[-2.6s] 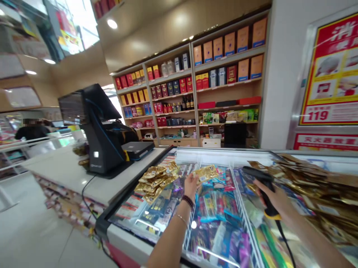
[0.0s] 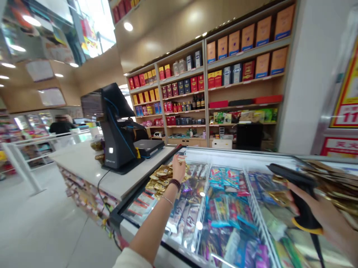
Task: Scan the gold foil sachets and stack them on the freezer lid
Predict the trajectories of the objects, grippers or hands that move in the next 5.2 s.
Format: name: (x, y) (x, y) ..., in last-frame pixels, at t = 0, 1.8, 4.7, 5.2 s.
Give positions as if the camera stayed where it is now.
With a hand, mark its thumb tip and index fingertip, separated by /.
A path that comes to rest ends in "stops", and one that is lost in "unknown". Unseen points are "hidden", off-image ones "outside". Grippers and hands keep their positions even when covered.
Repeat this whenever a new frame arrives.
black and yellow barcode scanner: hidden (257, 190) outside outside
left hand: (184, 162)/(180, 154) (217, 178)/(210, 176) (349, 220)/(327, 206) (310, 206)/(295, 193)

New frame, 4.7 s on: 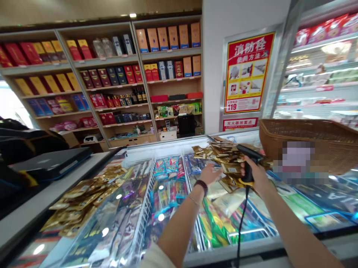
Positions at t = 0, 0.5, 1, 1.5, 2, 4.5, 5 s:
black and yellow barcode scanner: (249, 162) (247, 163) (222, 167) (176, 171) (172, 181) (242, 162) (244, 163)
gold foil sachet: hidden (215, 166) (174, 167) (155, 168) (158, 168) hidden hidden
gold foil sachet: hidden hidden hidden hidden hidden (205, 168) (194, 164)
left hand: (223, 170)/(216, 165) (210, 168)/(204, 163) (167, 168)/(166, 170) (150, 169)/(151, 170) (151, 169)/(153, 170) (201, 167)/(197, 165) (197, 167)/(196, 165)
right hand: (239, 155)/(242, 159) (238, 156)/(241, 160) (210, 163)/(217, 168) (168, 176)/(178, 184) (166, 187)/(176, 192) (234, 156)/(237, 159) (235, 156)/(238, 160)

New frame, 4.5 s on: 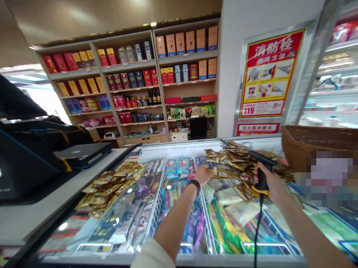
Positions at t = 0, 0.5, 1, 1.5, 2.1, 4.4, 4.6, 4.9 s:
black and yellow barcode scanner: (262, 170) (264, 170) (257, 171) (200, 173) (187, 181) (249, 167) (254, 168) (250, 169)
gold foil sachet: (219, 172) (208, 167) (185, 169) (165, 169) (169, 168) hidden hidden hidden
left hand: (215, 171)/(211, 168) (210, 170)/(210, 168) (178, 171)/(175, 169) (162, 174)/(159, 167) (161, 171)/(161, 166) (173, 168)/(172, 165) unknown
right hand: (253, 162)/(256, 166) (253, 162)/(257, 167) (243, 167)/(249, 168) (190, 173)/(198, 181) (180, 186)/(188, 196) (239, 160)/(240, 163) (245, 160)/(247, 165) (240, 162)/(241, 166)

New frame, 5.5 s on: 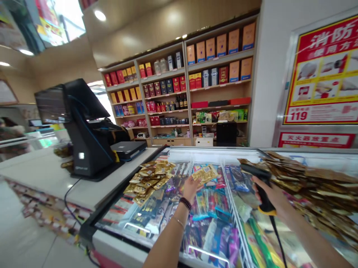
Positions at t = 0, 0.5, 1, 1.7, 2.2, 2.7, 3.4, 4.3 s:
black and yellow barcode scanner: (262, 185) (227, 184) (225, 185) (226, 184) (237, 181) (249, 179) (337, 191) (328, 192)
gold foil sachet: (205, 175) (197, 174) (198, 175) (195, 173) (177, 170) (161, 167) hidden hidden
gold foil sachet: hidden hidden hidden hidden hidden hidden (249, 165) (251, 191)
left hand: (205, 176)/(200, 175) (198, 174)/(195, 174) (200, 174)/(196, 175) (195, 175)/(192, 174) unknown
right hand: (248, 176)/(252, 181) (215, 183)/(224, 195) (215, 186)/(225, 199) (218, 185)/(228, 200) unknown

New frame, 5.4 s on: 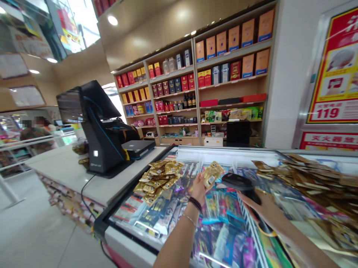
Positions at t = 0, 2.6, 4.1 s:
black and yellow barcode scanner: (244, 190) (298, 189) (257, 196)
right hand: (234, 195)/(245, 208) (281, 181)/(286, 187) (251, 201)/(262, 213)

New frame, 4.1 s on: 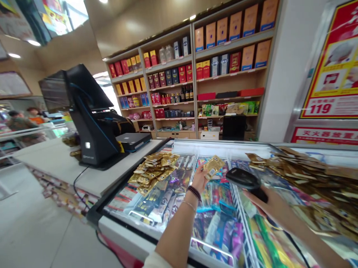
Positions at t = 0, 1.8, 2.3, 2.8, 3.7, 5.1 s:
black and yellow barcode scanner: (249, 185) hidden hidden (282, 176) outside (240, 179)
gold foil sachet: hidden (177, 157) (149, 162) hidden hidden hidden
gold foil sachet: hidden hidden hidden hidden (301, 199) (205, 165)

